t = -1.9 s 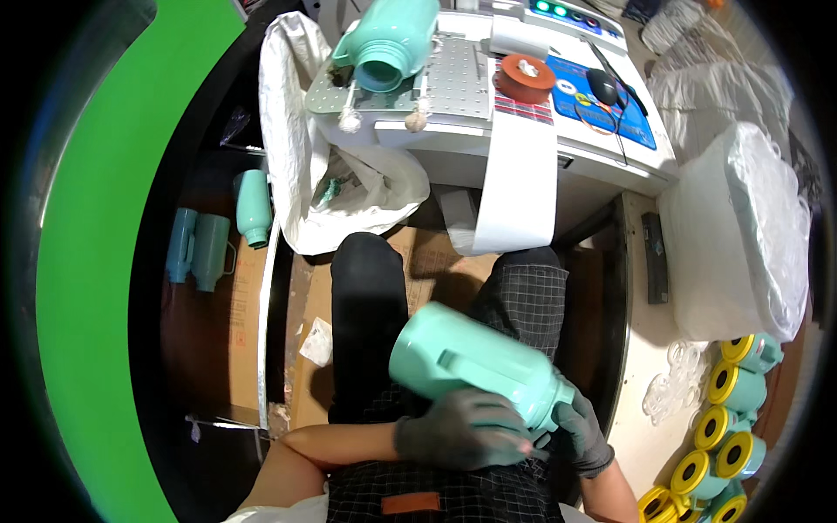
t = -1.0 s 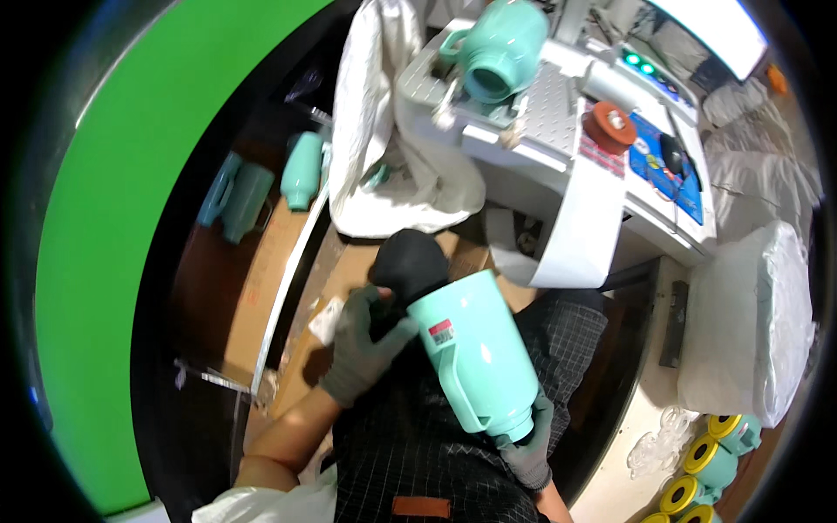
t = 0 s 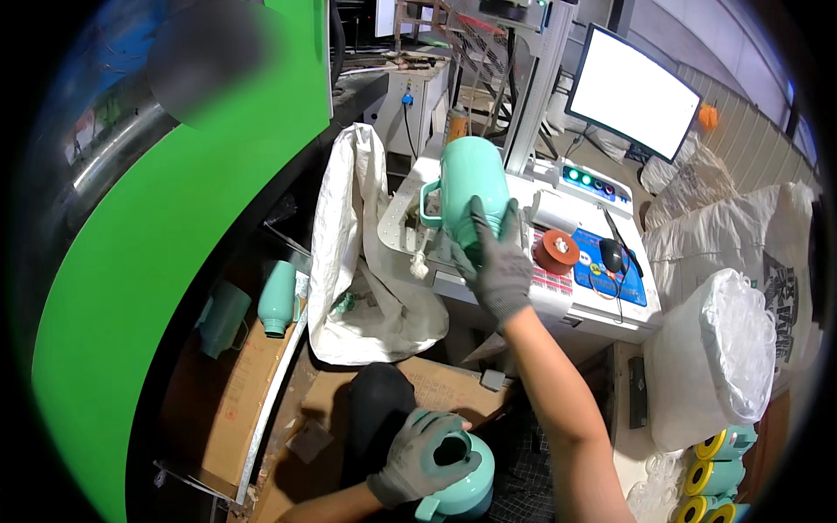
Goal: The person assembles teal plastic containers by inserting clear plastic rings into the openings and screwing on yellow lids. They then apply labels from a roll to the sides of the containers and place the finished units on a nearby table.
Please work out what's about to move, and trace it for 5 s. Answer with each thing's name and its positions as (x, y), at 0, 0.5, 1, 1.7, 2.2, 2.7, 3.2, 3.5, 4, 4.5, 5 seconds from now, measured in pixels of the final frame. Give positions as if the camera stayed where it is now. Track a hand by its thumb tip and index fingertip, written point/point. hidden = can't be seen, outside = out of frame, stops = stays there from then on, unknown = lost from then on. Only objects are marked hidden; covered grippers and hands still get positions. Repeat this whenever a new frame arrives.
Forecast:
teal plastic jug: (456, 476) (464, 469) (462, 472) (472, 474) (424, 422) (478, 448) (491, 459) (541, 467) (657, 468) (753, 461) hidden
yellow screw lid: hidden hidden hidden outside (574, 487) (646, 469) (638, 480) (635, 479) (716, 463) (759, 446) hidden
left hand: (475, 460)/(465, 424) (451, 471)/(459, 429) (428, 451)/(449, 411) (460, 446)/(476, 413) (379, 376)/(380, 360) (425, 419)/(441, 407) (443, 423)/(461, 419) (449, 431)/(452, 413) (537, 476)/(545, 419) (464, 454)/(473, 432) (438, 420)/(435, 391)
right hand: (464, 250)/(482, 200) (451, 247)/(471, 211) (625, 509)/(640, 504) outside (557, 480)/(574, 470) (605, 477)/(624, 456) (571, 514)/(604, 478) (591, 507)/(609, 473) (654, 506)/(654, 484) (656, 469)/(654, 459) (569, 419)/(562, 409)

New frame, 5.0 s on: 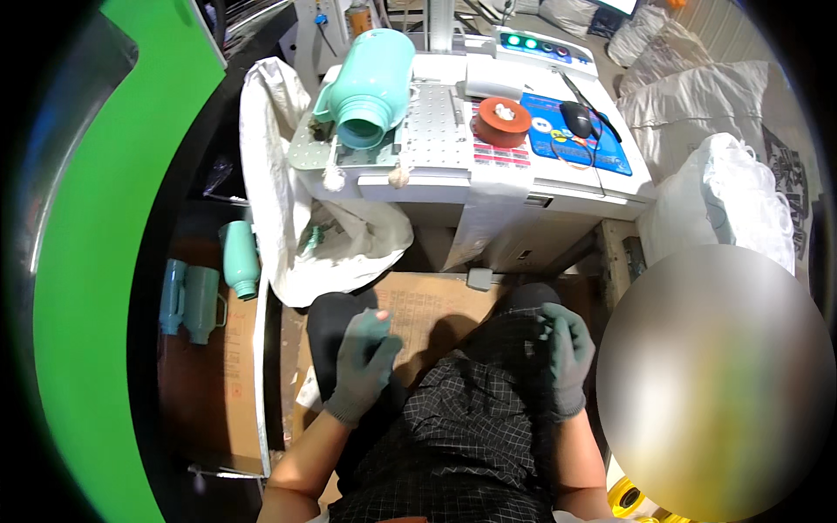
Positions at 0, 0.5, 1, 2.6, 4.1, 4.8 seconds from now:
teal plastic jug: (239, 256) (239, 256) (239, 256) (255, 242) (437, 423) (449, 406)
orange tape roll: (502, 122) (504, 117) (509, 101) (500, 113) stops
left hand: (401, 345)/(387, 314) (492, 230)/(490, 228) (489, 286)/(491, 286) (240, 261)/(252, 261) (475, 469)/(483, 412) (489, 476)/(504, 405)
right hand: (554, 320)/(544, 309) (508, 143)/(510, 117) (504, 124)/(508, 105) (428, 359)/(429, 334) (424, 302)/(448, 252) (509, 364)/(481, 350)

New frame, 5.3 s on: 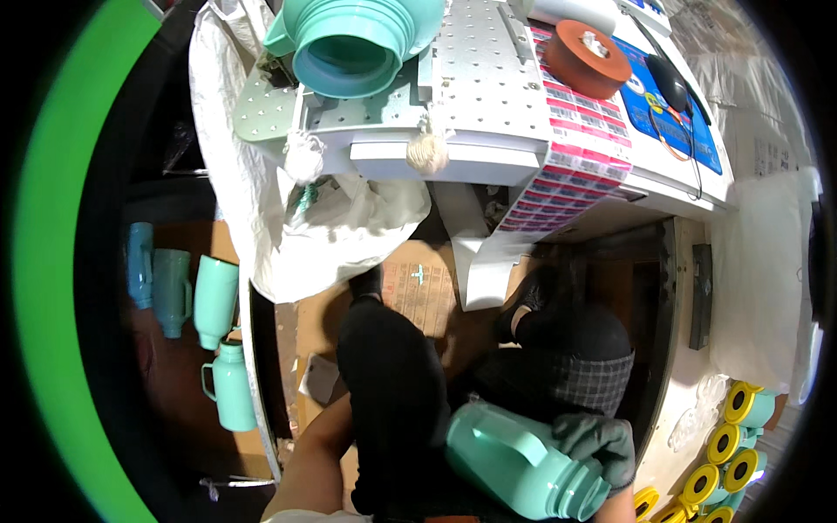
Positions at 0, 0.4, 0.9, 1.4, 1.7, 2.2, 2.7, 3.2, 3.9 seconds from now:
teal plastic jug: (521, 460) (541, 448) (512, 473) (532, 488) (531, 509) (552, 520) (529, 498) (515, 486) (512, 504)
clear plastic ring: hidden hidden hidden hidden (680, 421) (623, 460) (545, 503) (518, 503) hidden
small teal plastic scrap: (418, 275) (419, 274) (266, 344) hidden hidden hidden hidden hidden hidden
left hand: (408, 335)/(399, 324) (432, 301)/(427, 283) (305, 346)/(282, 327) (529, 500)/(559, 489) (520, 516)/(559, 459) outside/(592, 503) (522, 519)/(532, 509) (515, 522)/(519, 500) (507, 511)/(528, 497)
right hand: (610, 474)/(573, 455) (613, 462)/(593, 430) (608, 469)/(567, 455) (613, 439)/(613, 430) (676, 423)/(684, 419) (654, 453)/(637, 441) outside/(559, 511) outside/(526, 511) outside/(507, 513)

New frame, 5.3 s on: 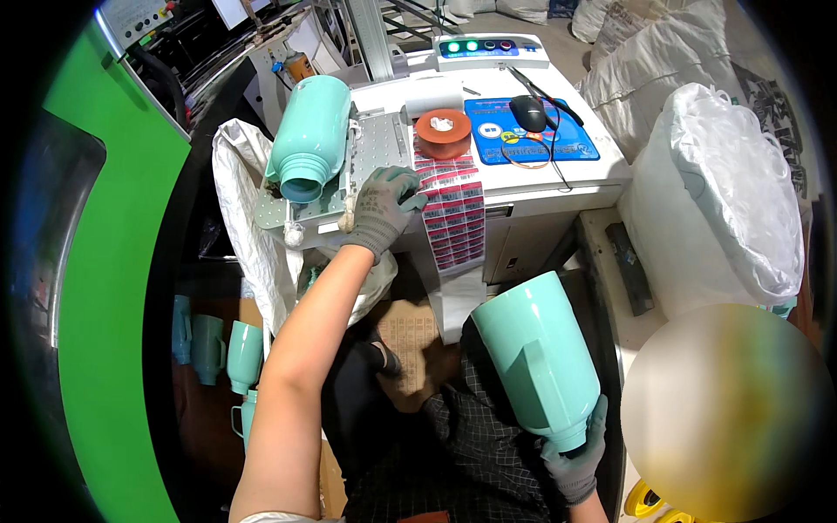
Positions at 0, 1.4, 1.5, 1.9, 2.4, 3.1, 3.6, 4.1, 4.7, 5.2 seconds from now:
teal plastic jug: (310, 135) (310, 135) (310, 135) (310, 135) (257, 338) (389, 444) (416, 450) (406, 399) (444, 408) (443, 416)
teal plastic jug: (539, 358) (537, 371) (534, 373) (578, 345) (415, 160) (324, 118) (305, 136) stops
yellow screw lid: (645, 498) (645, 498) (645, 498) (645, 498) (645, 498) (645, 498) (645, 498) (609, 426) (567, 380) (533, 418)
left hand: (421, 200)/(415, 188) (495, 351)/(493, 347) (495, 352)/(486, 350) (361, 260)/(321, 215) (315, 399)/(236, 367) (424, 451)/(402, 390) (355, 428)/(364, 365) (310, 356)/(295, 318) (349, 390)/(362, 372) (369, 393)/(393, 380)
right hand: (548, 442)/(600, 393) (526, 450)/(588, 405) (524, 449)/(584, 411) (596, 433)/(636, 374) (462, 259)/(483, 175) (301, 188)/(303, 162) (595, 415)/(622, 394) (639, 431)/(641, 417) (566, 391)/(581, 352) (507, 467)/(540, 416)

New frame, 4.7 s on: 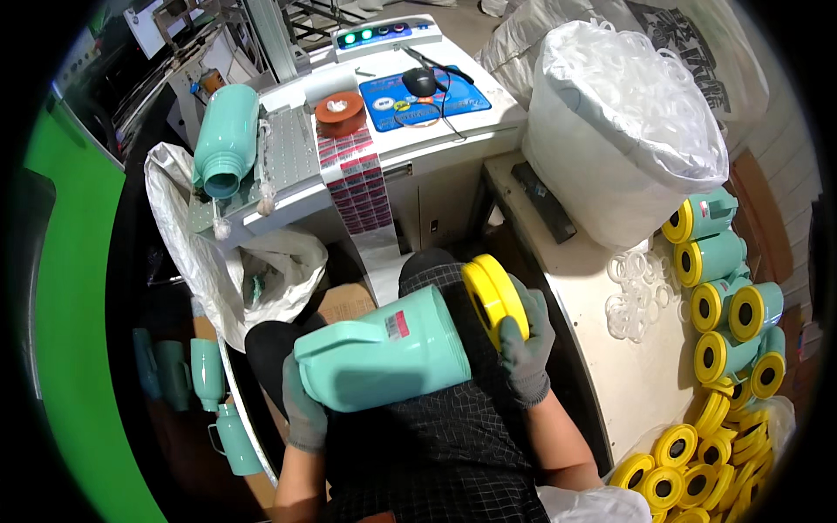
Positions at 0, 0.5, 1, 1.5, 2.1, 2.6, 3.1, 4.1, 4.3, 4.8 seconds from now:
teal plastic jug: (383, 353) (384, 363) (382, 368) (423, 398) (498, 350) (780, 215) hidden hidden hidden hidden
teal plastic jug: (237, 439) (237, 439) (237, 439) (237, 439) hidden hidden (236, 448) (349, 376) (415, 389) (382, 399)
yellow screw lid: (496, 303) (457, 339) (478, 352) (529, 406) (563, 321) (764, 219) hidden hidden hidden hidden
small teal plastic scrap: hidden hidden hidden hidden hidden hidden hidden (388, 394) (454, 377) (430, 395)
left hand: (300, 365)/(310, 347) (320, 366)/(341, 351) (304, 367)/(322, 354) (325, 358)/(317, 330) (353, 343)/(367, 318) (436, 382)/(433, 350) (231, 408)/(234, 413) (291, 350)/(284, 333) (371, 346)/(383, 331) (477, 433)/(484, 362)
right hand: (500, 317)/(508, 279) (459, 400)/(474, 339) (485, 402)/(487, 351) (604, 307)/(515, 246) (566, 339)/(558, 319) (775, 270)/(762, 237) (478, 320)/(471, 300) (397, 430)/(402, 411) (451, 427)/(469, 397) (471, 421)/(469, 403)

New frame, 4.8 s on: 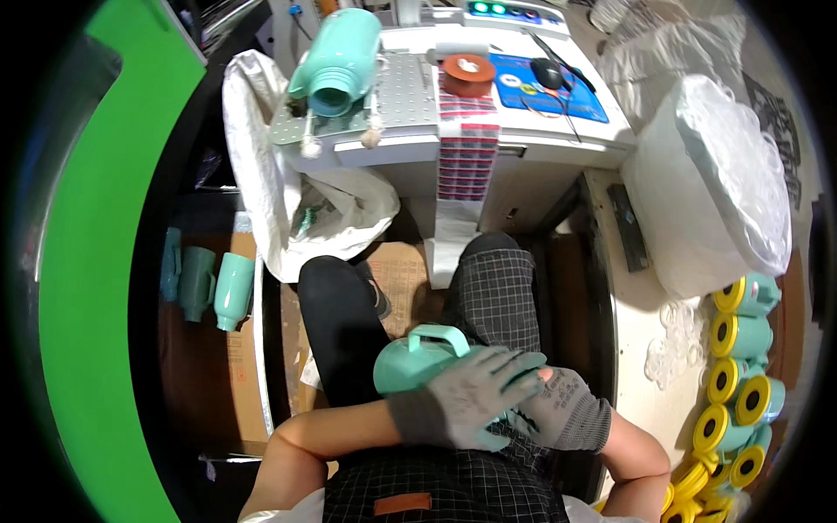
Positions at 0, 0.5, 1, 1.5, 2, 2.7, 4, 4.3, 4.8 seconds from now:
teal plastic jug: (432, 373) (406, 376) (388, 361) (406, 363) (408, 364) (421, 369) (489, 372) (473, 369) (467, 356)
small teal plastic scrap: (480, 381) (450, 399) hidden hidden hidden hidden hidden hidden hidden
left hand: (516, 430)/(551, 362) (468, 424)/(472, 365) (489, 406)/(498, 321) (505, 402)/(521, 333) (511, 405)/(528, 333) (466, 421)/(479, 367) (470, 385)/(486, 369) (445, 380)/(468, 362) (459, 373)/(466, 334)
right hand: (511, 416)/(513, 398) (505, 368)/(506, 357) (494, 396)/(478, 380) (525, 397)/(521, 390) (523, 394)/(515, 375) (427, 234)/(439, 200) (501, 335)/(491, 318) (469, 381)/(473, 344) (449, 392)/(457, 363)

